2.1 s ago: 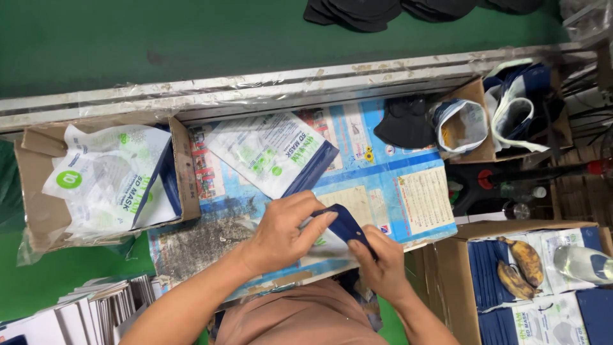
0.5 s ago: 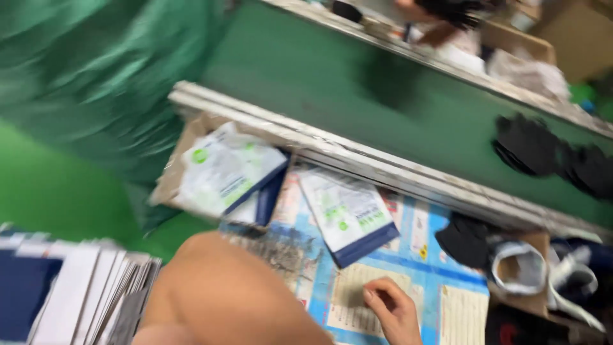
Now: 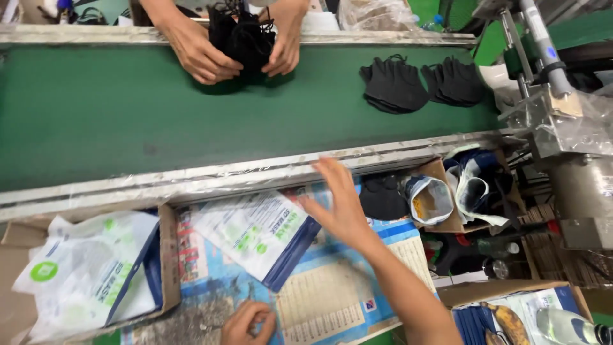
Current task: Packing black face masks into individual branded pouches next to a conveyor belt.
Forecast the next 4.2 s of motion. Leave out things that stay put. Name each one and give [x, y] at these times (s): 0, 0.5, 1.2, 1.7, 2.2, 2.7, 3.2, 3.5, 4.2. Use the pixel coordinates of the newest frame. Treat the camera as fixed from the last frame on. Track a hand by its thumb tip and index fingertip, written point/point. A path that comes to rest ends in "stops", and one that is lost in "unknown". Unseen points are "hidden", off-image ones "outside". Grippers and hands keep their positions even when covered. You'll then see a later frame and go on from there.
stack of black masks: [395, 86] [371, 86] [274, 330] [286, 327] outside [334, 266] [329, 263] [308, 274] hidden
white and navy mask pouch: [257, 235] [257, 235] [257, 235] [257, 235] [257, 235] [251, 238] [245, 239] [261, 237] [302, 293]
left hand: [272, 313]/[267, 312] [260, 309]/[254, 313] [277, 340]/[266, 308] outside/[281, 320] outside/[299, 327] [280, 276]/[281, 261] [280, 265]/[278, 264] [272, 259]/[271, 259] [330, 342]/[333, 320]
right hand: [306, 199]/[317, 165] [368, 111]/[379, 87] [295, 344]/[293, 298] outside/[312, 292] [306, 342]/[295, 312] [318, 288]/[319, 272] [316, 274]/[316, 263] [305, 281]/[304, 271] [332, 317]/[328, 309]

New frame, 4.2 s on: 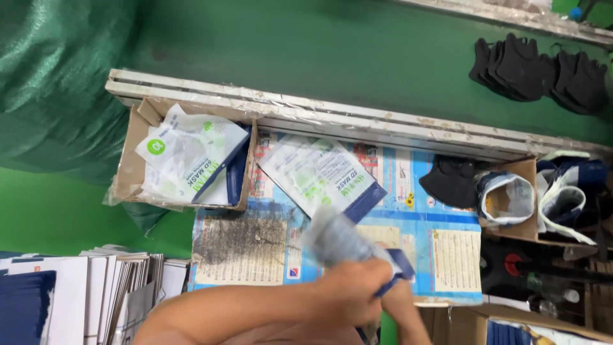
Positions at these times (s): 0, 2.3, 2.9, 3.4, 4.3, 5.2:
stack of black masks: [512, 69] [512, 69] [465, 42] [371, 203] [368, 276] [458, 238]
white and navy mask pouch: [324, 177] [324, 177] [324, 177] [324, 177] [324, 177] [422, 171]
left hand: [375, 293]/[384, 276] outside [288, 238]/[286, 231] [342, 235]/[337, 220] [341, 277]/[356, 252] [371, 214]/[379, 204]
right hand: [369, 282]/[366, 274] [382, 242]/[383, 241] [419, 68]/[449, 40] [356, 256]/[367, 208] [352, 281]/[355, 250] [409, 242]/[408, 233]

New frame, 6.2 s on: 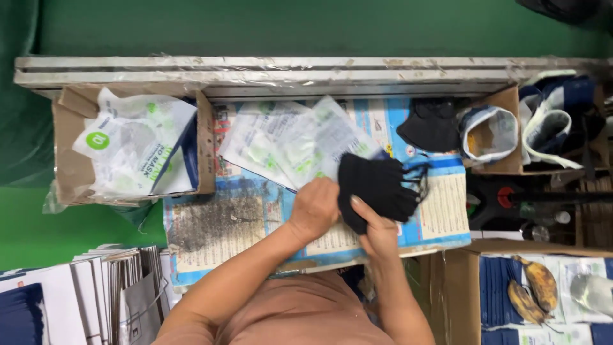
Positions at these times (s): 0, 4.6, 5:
stack of black masks: [560, 9] [327, 253] [339, 257]
left hand: [336, 196]/[334, 195] [307, 249]/[319, 230] [324, 237]/[342, 219]
right hand: [355, 203]/[361, 189] [322, 242]/[321, 219] [343, 239]/[340, 214]

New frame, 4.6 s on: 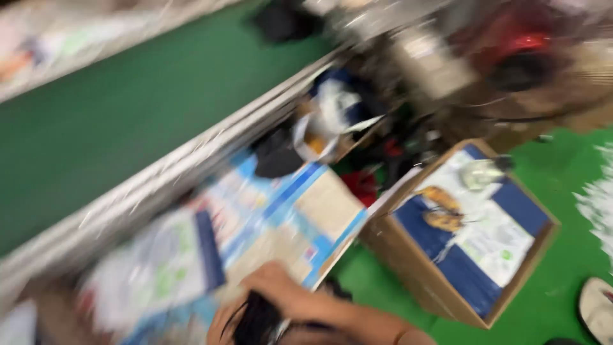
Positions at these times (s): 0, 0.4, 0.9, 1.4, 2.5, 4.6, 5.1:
stack of black masks: [259, 321] [278, 312] [268, 225] [264, 229] hidden hidden hidden
white and navy mask pouch: [158, 265] [158, 265] [167, 252] [167, 247] [219, 310] outside [155, 312]
left hand: [251, 326]/[251, 300] [249, 308]/[251, 282] [223, 248]/[221, 243] [218, 237]/[216, 234] [269, 305]/[259, 291] [235, 296]/[230, 291] [104, 261]/[101, 242]
right hand: [259, 308]/[245, 290] [279, 289]/[263, 269] [255, 245]/[253, 236] [251, 248]/[248, 244] [278, 304]/[265, 280] unknown

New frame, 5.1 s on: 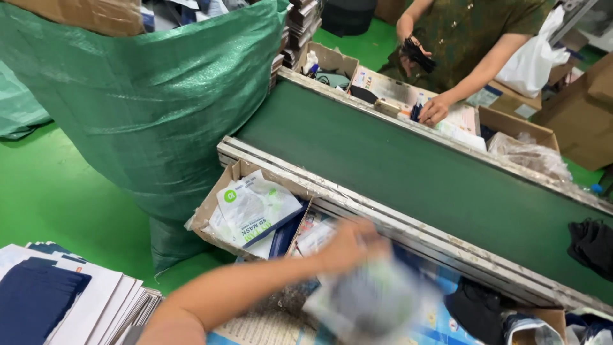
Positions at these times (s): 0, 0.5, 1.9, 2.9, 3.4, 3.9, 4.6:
stack of black masks: [592, 247] [592, 247] [524, 222] [406, 315] outside [425, 321] [444, 318]
white and navy mask pouch: [319, 237] [319, 237] [319, 237] [319, 237] [319, 237] [368, 269] [394, 271]
left hand: [381, 245]/[381, 234] [362, 269]/[359, 268] outside/[370, 297] outside/[350, 335] outside [371, 321]/[372, 318] [392, 307]/[390, 303]

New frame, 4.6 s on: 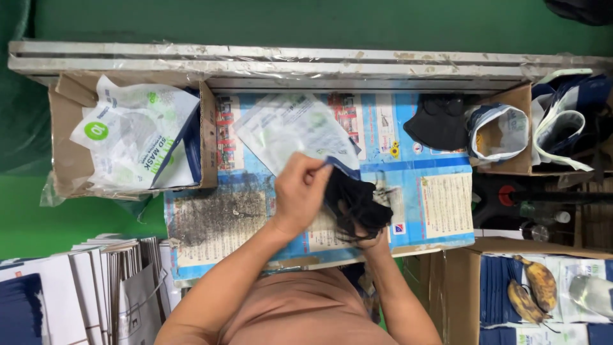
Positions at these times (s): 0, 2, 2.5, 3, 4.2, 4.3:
white and navy mask pouch: [311, 144] [324, 238] [311, 205] hidden hidden hidden
rubber-banded bundle of empty pouches: [21, 312] [21, 312] [21, 312] [21, 312] outside outside
left hand: [329, 174]/[325, 172] [341, 212]/[335, 205] [328, 190]/[332, 181] outside outside outside

